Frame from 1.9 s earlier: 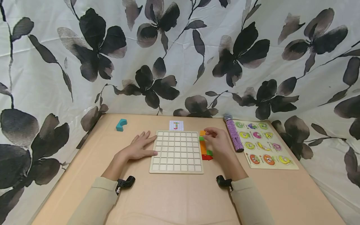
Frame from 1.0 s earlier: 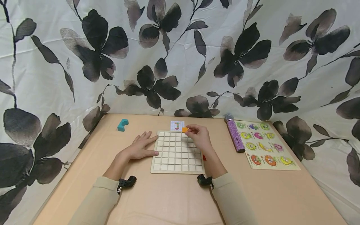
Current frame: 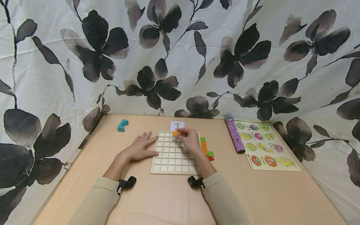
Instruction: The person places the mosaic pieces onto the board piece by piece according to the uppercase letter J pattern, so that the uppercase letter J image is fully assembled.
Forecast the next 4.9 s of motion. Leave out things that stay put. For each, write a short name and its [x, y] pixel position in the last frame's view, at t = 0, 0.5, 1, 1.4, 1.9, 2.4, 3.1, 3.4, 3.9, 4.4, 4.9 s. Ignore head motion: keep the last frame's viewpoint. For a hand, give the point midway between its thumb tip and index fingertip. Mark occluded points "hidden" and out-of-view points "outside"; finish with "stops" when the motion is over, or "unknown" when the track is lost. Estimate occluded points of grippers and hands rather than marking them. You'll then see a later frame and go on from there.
right hand: [174, 134] [173, 137] [172, 139] [172, 139] [172, 140] [172, 139] [172, 134] [178, 131] [188, 128] [193, 129] [198, 132]

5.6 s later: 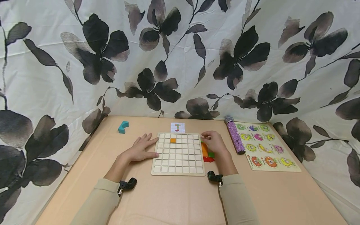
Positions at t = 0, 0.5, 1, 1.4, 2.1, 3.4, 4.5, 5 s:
green square mosaic tile: [202, 141] [202, 141] [203, 140] [202, 140] [202, 139] [202, 133] [189, 132] [185, 133]
right hand: [201, 137] [201, 139] [201, 139] [201, 139] [201, 138] [202, 133] [189, 133] [185, 134]

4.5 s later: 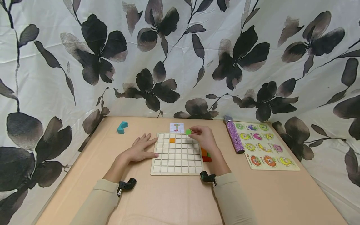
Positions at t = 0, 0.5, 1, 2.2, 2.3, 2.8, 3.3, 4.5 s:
green square mosaic tile: [188, 132] [184, 132] [180, 135] [178, 140] stops
right hand: [188, 133] [184, 134] [180, 136] [177, 140] [177, 140] [178, 141] [178, 141] [177, 138]

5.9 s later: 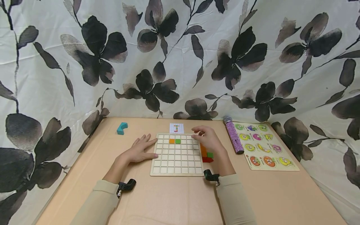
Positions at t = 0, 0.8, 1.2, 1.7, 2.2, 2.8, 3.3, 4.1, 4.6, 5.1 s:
right hand: [191, 133] [198, 137] [200, 140] [200, 144] [200, 145] [200, 145] [200, 145] [201, 142] stops

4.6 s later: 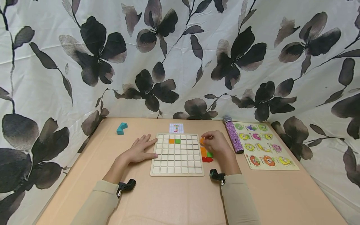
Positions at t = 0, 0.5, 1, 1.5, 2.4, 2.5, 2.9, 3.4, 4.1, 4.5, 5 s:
orange square mosaic tile: [202, 141] [202, 140] [198, 138] [192, 137] [186, 137] [185, 137] [184, 139] stops
right hand: [202, 140] [201, 140] [197, 139] [192, 137] [186, 137] [185, 137] [183, 140] stops

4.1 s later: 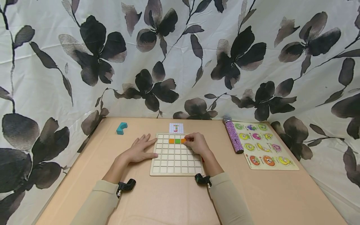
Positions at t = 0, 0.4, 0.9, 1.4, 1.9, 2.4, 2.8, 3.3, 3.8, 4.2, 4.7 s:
right hand: [183, 141] [183, 142] [183, 141] [183, 138] [187, 137] [193, 136] [197, 137] [200, 142] [201, 147] stops

